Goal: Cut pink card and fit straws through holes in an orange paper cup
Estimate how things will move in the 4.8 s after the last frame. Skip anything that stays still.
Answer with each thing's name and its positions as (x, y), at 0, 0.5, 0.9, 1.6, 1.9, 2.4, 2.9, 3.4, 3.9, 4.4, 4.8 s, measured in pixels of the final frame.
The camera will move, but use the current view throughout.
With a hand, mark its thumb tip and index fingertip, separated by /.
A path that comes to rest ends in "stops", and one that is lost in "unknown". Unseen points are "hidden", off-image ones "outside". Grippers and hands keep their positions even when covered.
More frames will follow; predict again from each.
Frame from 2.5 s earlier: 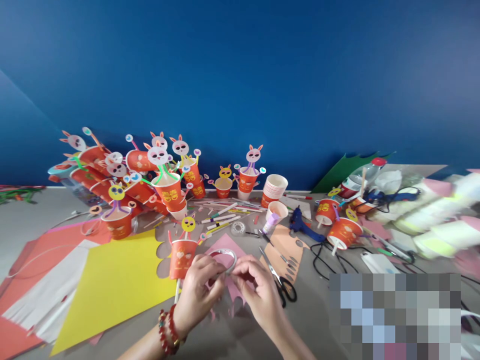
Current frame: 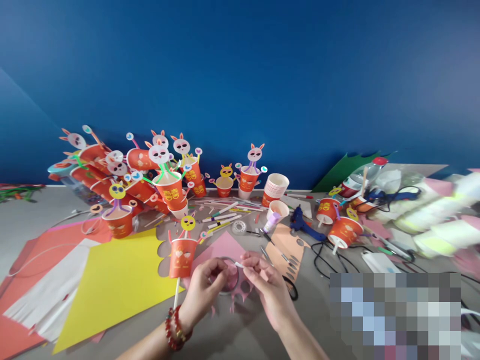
right hand: (246, 267)/(244, 267) (236, 271)/(239, 275) (236, 270)/(238, 273) (236, 269)/(238, 273) (236, 271)/(235, 273) (234, 273)/(237, 272) (235, 268)/(238, 280) (237, 267)/(241, 278) (237, 267)/(239, 280) (237, 268)/(240, 280) (239, 268)/(239, 270)

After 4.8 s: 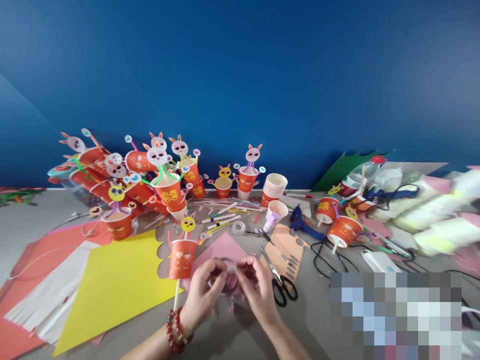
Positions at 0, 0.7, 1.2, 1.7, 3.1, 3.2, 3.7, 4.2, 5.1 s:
small pink paper circle with blue heart: (231, 267) (230, 274) (230, 274) (231, 275) (232, 274) (232, 275) (232, 280) (235, 279) (241, 262)
left hand: (225, 270)/(225, 277) (227, 277)/(228, 284) (228, 276)/(228, 284) (228, 277)/(228, 285) (229, 274)/(227, 278) (229, 275)/(227, 280) (231, 278)/(230, 283) (233, 277)/(227, 283) (193, 257)/(193, 249)
right hand: (237, 269)/(238, 271) (237, 276)/(233, 278) (237, 275)/(232, 278) (237, 275)/(233, 280) (250, 267)/(241, 264) (243, 270)/(237, 271) (239, 277)/(238, 281) (238, 276)/(242, 280) (244, 264)/(248, 272)

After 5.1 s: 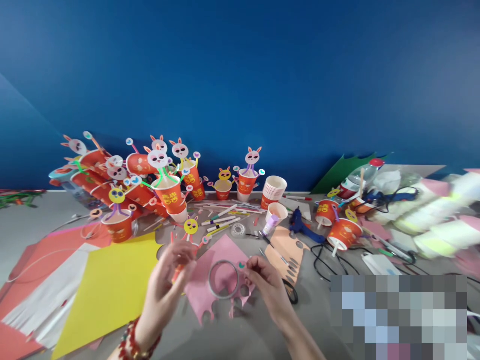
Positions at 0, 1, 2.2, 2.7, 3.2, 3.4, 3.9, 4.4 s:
orange cup puppet with yellow bunny face and straws: (184, 262) (225, 285) (230, 298) (233, 299) (237, 300) (237, 300) (238, 298) (239, 301)
small pink paper circle with blue heart: (241, 265) (237, 282) (239, 279) (241, 287) (243, 286) stops
left hand: (193, 260)/(193, 251) (226, 273)/(207, 237) (222, 260)/(221, 254) (225, 254)/(230, 256) (233, 256)/(240, 253) (232, 255)/(239, 252) (236, 257)/(243, 252) (237, 259)/(244, 253)
right hand: (244, 267)/(249, 275) (244, 285)/(246, 291) (244, 279)/(249, 291) (247, 288)/(250, 298) (248, 287)/(253, 298) stops

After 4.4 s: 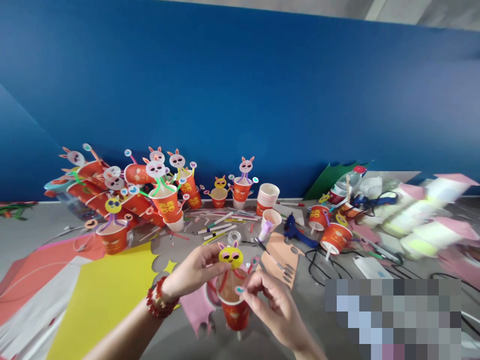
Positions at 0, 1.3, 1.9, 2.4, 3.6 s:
small pink paper circle with blue heart: (239, 290) (244, 279) (252, 263) (236, 271) (240, 258)
left hand: (232, 264)/(239, 259) (220, 264)/(226, 270) (225, 264)/(227, 269) (232, 272)/(232, 274) (231, 270)/(235, 272)
right hand: (245, 289)/(249, 301) (249, 279)/(251, 288) (257, 265)/(258, 270) (240, 271)/(244, 280) (244, 253)/(247, 260)

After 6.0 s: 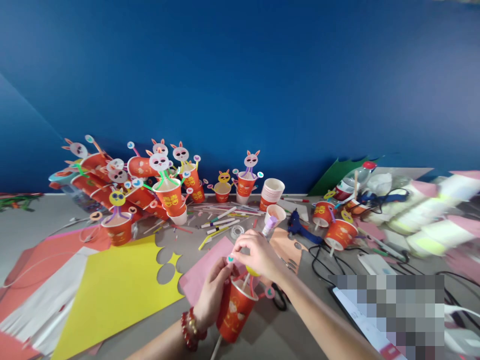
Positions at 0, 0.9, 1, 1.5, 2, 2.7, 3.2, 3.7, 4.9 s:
orange cup puppet with yellow bunny face and straws: hidden (235, 312) (235, 313) (226, 288) (233, 287) (241, 276) (243, 274) (245, 275) (245, 271)
small pink paper circle with blue heart: (230, 260) (230, 260) (230, 261) (211, 245) (211, 255) (219, 239) (225, 243) stops
right hand: (233, 253)/(235, 257) (232, 256)/(235, 261) (233, 254)/(235, 259) (271, 265)/(264, 245) (228, 302)/(233, 264) (233, 290)/(238, 254) (235, 287)/(239, 254) unknown

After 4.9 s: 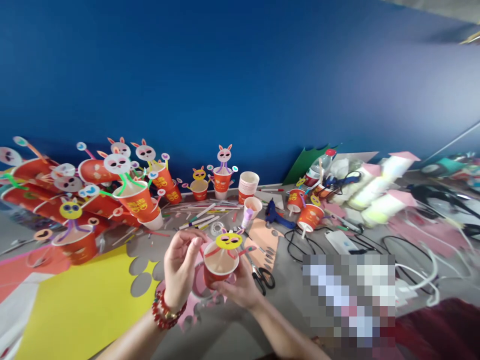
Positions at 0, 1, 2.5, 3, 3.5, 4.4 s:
orange cup puppet with yellow bunny face and straws: (221, 268) (221, 268) (224, 264) (231, 258) (236, 260) (221, 258)
small pink paper circle with blue heart: (201, 240) (202, 239) (205, 237) (220, 286) (211, 256) (202, 222)
left hand: (199, 237)/(200, 244) (202, 240)/(202, 241) (205, 239)/(204, 238) (218, 278)/(225, 273) (224, 277)/(224, 255) (221, 251)/(225, 236)
right hand: (212, 286)/(219, 252) (214, 280)/(219, 252) (217, 275)/(224, 248) unknown

